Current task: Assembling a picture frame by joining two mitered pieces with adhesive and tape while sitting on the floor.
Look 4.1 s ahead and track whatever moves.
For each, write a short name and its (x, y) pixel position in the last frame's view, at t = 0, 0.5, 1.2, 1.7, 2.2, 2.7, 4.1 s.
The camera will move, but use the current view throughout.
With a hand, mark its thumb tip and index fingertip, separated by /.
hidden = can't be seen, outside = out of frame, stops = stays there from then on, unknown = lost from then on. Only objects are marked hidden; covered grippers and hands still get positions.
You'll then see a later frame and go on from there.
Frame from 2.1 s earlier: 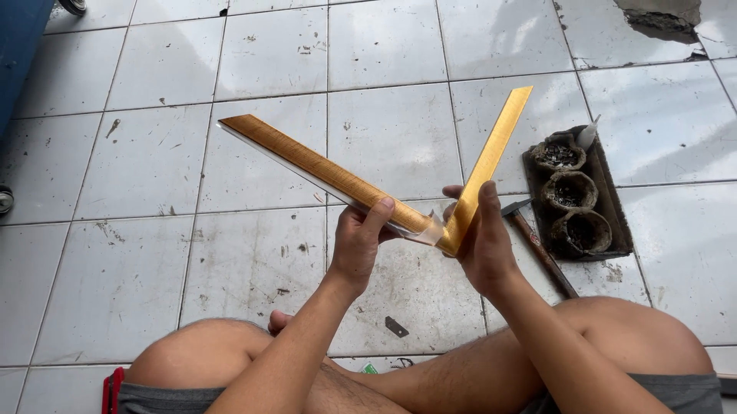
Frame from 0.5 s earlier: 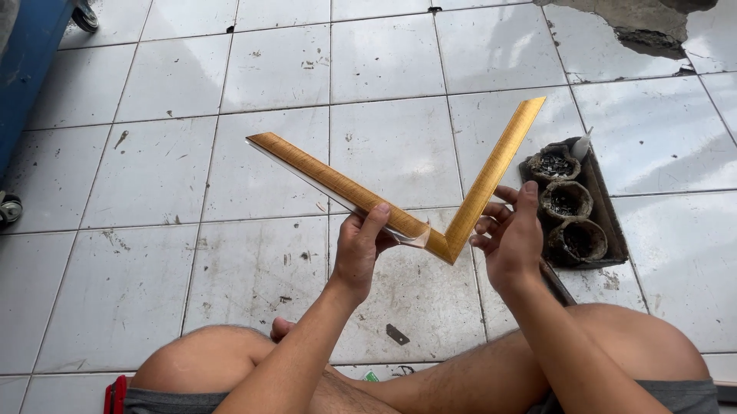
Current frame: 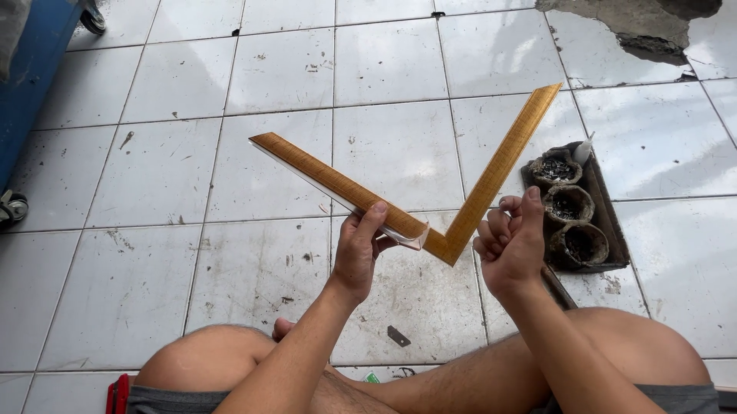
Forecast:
gold L-shaped frame half: (431, 239) (428, 238) (428, 236) (424, 231) (419, 225) (416, 221) (396, 247)
left hand: (385, 204)/(392, 208) (392, 205)/(397, 208) (386, 204)/(393, 210) (380, 199)/(385, 202) (378, 200)/(383, 204) (367, 191)/(375, 198) (344, 214)/(342, 213)
right hand: (540, 190)/(505, 207) (455, 220)/(432, 211) (457, 215)/(433, 209) (483, 203)/(454, 201) (438, 214)/(427, 243) (473, 208)/(450, 250) (474, 259)/(473, 221)

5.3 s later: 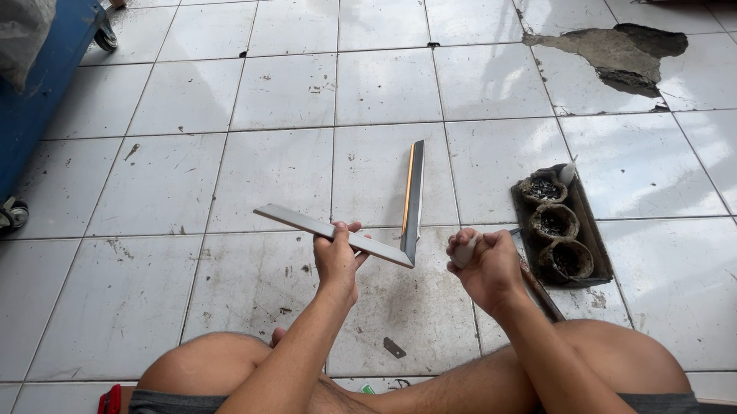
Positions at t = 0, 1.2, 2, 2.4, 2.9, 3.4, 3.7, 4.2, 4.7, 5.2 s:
gold L-shaped frame half: (396, 255) (395, 254) (394, 254) (394, 254) (403, 240) (406, 236) (414, 247) (417, 245) (397, 243) (411, 258)
small white glue bottle: (464, 253) (430, 267) (429, 267) (435, 273) (454, 265) (474, 256) stops
left hand: (341, 224)/(337, 226) (340, 226)/(337, 227) (340, 226)/(337, 228) (339, 225)/(336, 227) (333, 223)/(337, 226) (331, 217)/(338, 219) (347, 212)/(349, 216) (351, 211)/(351, 213) (412, 228)/(391, 217) (444, 260)/(430, 226)
right hand: (487, 235)/(470, 242) (420, 279)/(426, 277) (420, 274)/(423, 274) (425, 279)/(431, 277) (473, 260)/(474, 247) (471, 227)/(473, 233) (430, 236)/(442, 257) (422, 239)/(451, 241) (439, 242)/(420, 245) (411, 259)/(410, 265)

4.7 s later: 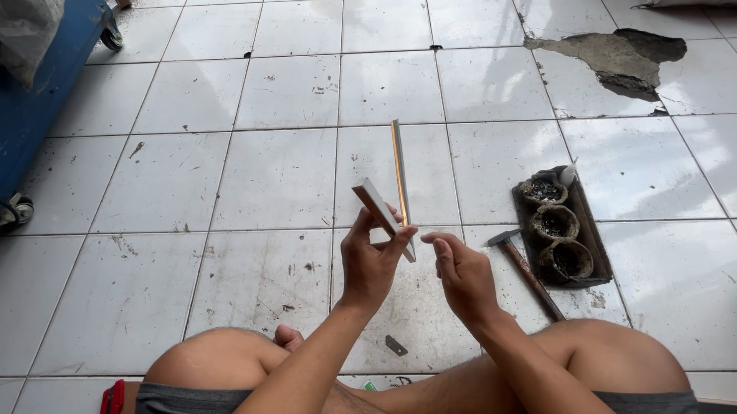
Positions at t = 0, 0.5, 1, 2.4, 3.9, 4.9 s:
gold L-shaped frame half: (402, 239) (415, 255) (416, 271) (403, 250) (401, 260) (402, 259)
left hand: (417, 224)/(396, 213) (449, 255)/(435, 223) (365, 216)/(370, 221) (343, 198)/(341, 201) (352, 227)/(349, 244) (392, 318)/(382, 321)
right hand: (442, 239)/(423, 242) (415, 256)/(414, 262) (464, 221)/(442, 218) (437, 232)/(397, 258) (421, 246)/(408, 268) (413, 285)/(418, 311)

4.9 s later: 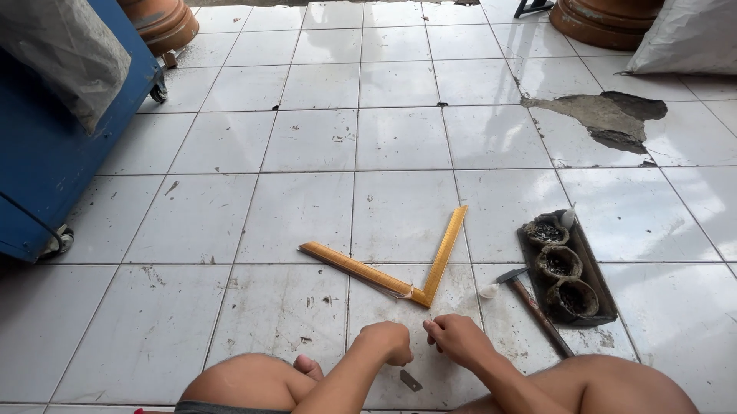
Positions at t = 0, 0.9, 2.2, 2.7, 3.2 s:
pair of grey-backed molding strips: hidden outside outside outside (366, 246)
left hand: (405, 353)/(395, 357) (459, 343)/(428, 363) unknown
right hand: (426, 321)/(431, 346) (708, 406)/outside outside outside (366, 265)/(379, 246)

